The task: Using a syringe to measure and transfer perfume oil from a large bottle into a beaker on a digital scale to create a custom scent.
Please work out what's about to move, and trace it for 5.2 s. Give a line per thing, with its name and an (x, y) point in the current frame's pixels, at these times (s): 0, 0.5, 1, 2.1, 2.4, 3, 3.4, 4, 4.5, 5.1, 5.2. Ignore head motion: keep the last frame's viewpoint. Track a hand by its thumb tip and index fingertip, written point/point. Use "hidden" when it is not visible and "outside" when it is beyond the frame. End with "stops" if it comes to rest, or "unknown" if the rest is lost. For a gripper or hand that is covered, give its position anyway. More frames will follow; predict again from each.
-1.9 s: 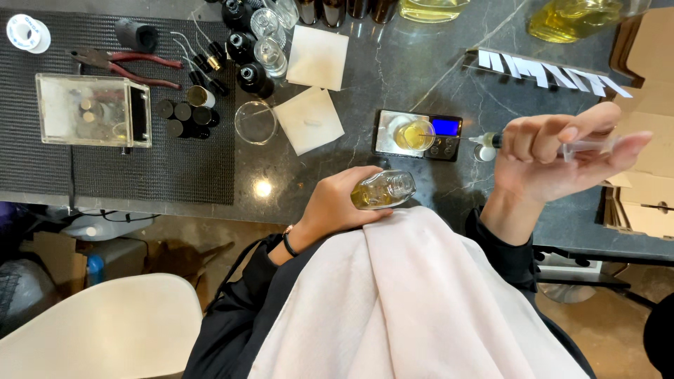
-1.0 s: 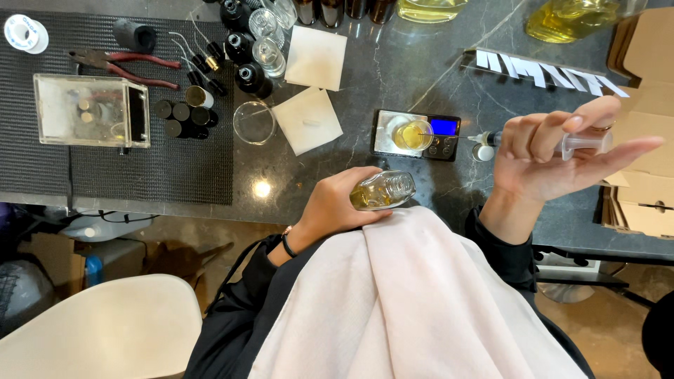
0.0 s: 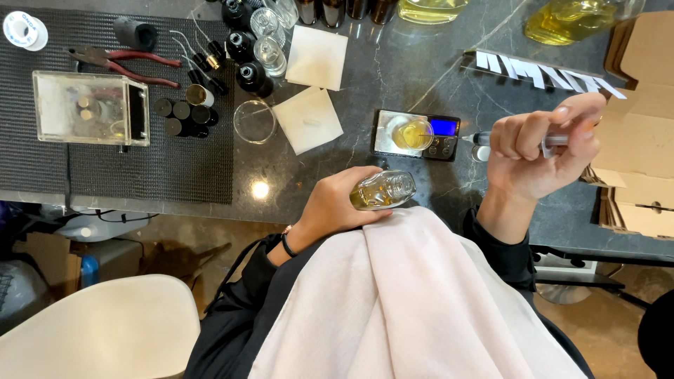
clear syringe with long needle: (523, 140) (578, 159) (513, 170) (574, 175) (563, 155) (531, 142) (531, 142) (527, 143) (568, 134) (484, 165) (471, 165)
large glass bottle of yellow perfume oil: (381, 191) (383, 182) (396, 182) (396, 185) (384, 186) (383, 188) (384, 189) (388, 193) (385, 186) (393, 185) (394, 185)
left hand: (390, 213)/(379, 172) (391, 205)/(378, 164) (404, 206)/(395, 160) (402, 208)/(393, 165) (391, 206)/(381, 167) (392, 211)/(381, 169) (392, 212)/(381, 170) (395, 214)/(385, 172) (392, 208)/(382, 168) (396, 209)/(390, 167) (395, 209)/(391, 167)
right hand: (590, 123)/(555, 126) outside/(644, 166) (581, 176)/(537, 181) outside/(643, 172) (668, 187)/(610, 153) (610, 133)/(566, 130) (629, 144)/(570, 127) (587, 126)/(573, 125) (646, 140)/(618, 126) (537, 158)/(497, 168) (521, 159)/(480, 166)

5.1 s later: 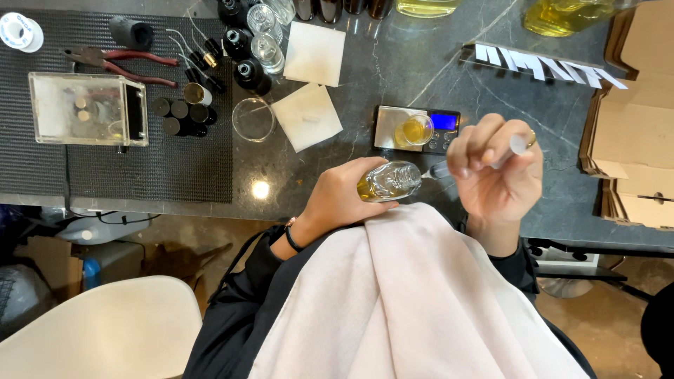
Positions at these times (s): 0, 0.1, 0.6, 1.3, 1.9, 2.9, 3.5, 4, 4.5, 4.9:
clear syringe with long needle: (479, 158) (466, 158) (474, 158) (522, 134) (523, 131) (469, 173) (590, 171) (518, 135) (543, 133) (579, 167)
right hand: (531, 149)/(492, 161) (516, 151)/(475, 159) (532, 144)/(485, 154) (600, 126)/(560, 123) (602, 124)/(567, 117) (527, 168)/(477, 186) outside/(640, 193) (591, 121)/(560, 128) (637, 137)/(589, 124) (673, 171)/(647, 176)

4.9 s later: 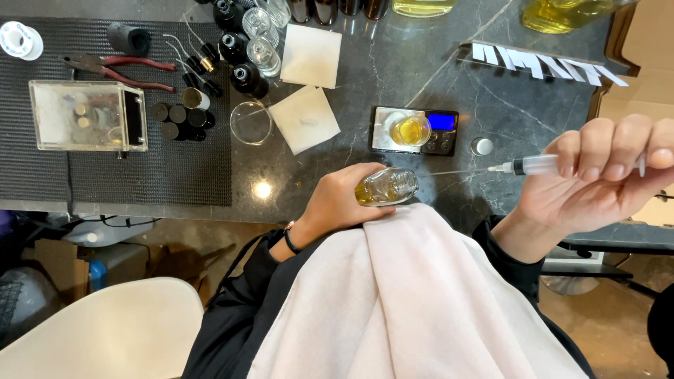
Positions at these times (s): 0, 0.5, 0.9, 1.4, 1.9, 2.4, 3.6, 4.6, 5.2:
clear syringe with long needle: (579, 164) (631, 154) (655, 85) outside outside outside (544, 15) hidden hidden
large glass bottle of yellow perfume oil: (385, 187) (343, 116) (394, 58) (408, 58) (400, 60) (404, 57) (412, 56) outside (514, 16)
left hand: (394, 211)/(383, 168) (361, 144)/(339, 100) (405, 88)/(390, 40) (414, 86)/(404, 41) (403, 96)/(375, 39) (407, 98)/(394, 38) (417, 89)/(408, 34) (497, 27)/outside (497, 36)/outside
right hand: outside/(648, 172) outside outside outside outside outside outside (527, 163)/(534, 148) (471, 171)/(478, 151)

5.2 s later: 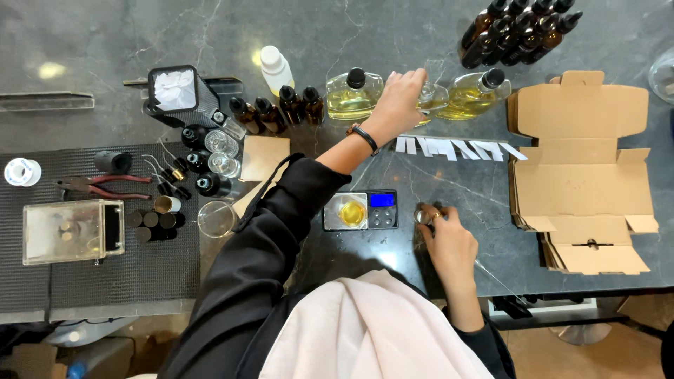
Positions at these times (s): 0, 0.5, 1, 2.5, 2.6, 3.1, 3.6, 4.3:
clear syringe with long needle: hidden hidden hidden (249, 202) (258, 203) (272, 202) (277, 211) (277, 211)
large glass bottle of yellow perfume oil: (423, 103) (424, 107) (421, 109) (409, 108) stops
small silver bottle cap: (422, 216) (444, 93) (429, 85) stops
left hand: (418, 117)/(424, 86) (423, 123)/(427, 85) (427, 126)/(426, 86) (264, 227)/(252, 209) (269, 224)/(251, 204) (265, 220)/(259, 190) (261, 210)/(258, 180) (218, 128)/(216, 118)
right hand: (421, 228)/(424, 209) (450, 121)/(454, 100) (442, 97)/(442, 91) (258, 236)/(260, 237) (263, 232)/(267, 232) (274, 231)/(278, 230) (358, 241)/(349, 242) (409, 219)/(401, 214)

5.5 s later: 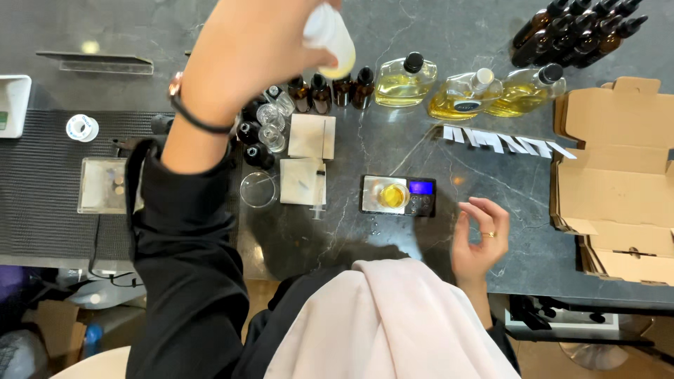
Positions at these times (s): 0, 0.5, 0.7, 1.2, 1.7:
right hand: (465, 211)/(459, 207) (352, 262)/(359, 214) (351, 257)/(357, 215) (353, 249)/(357, 216) (353, 248)/(360, 219)

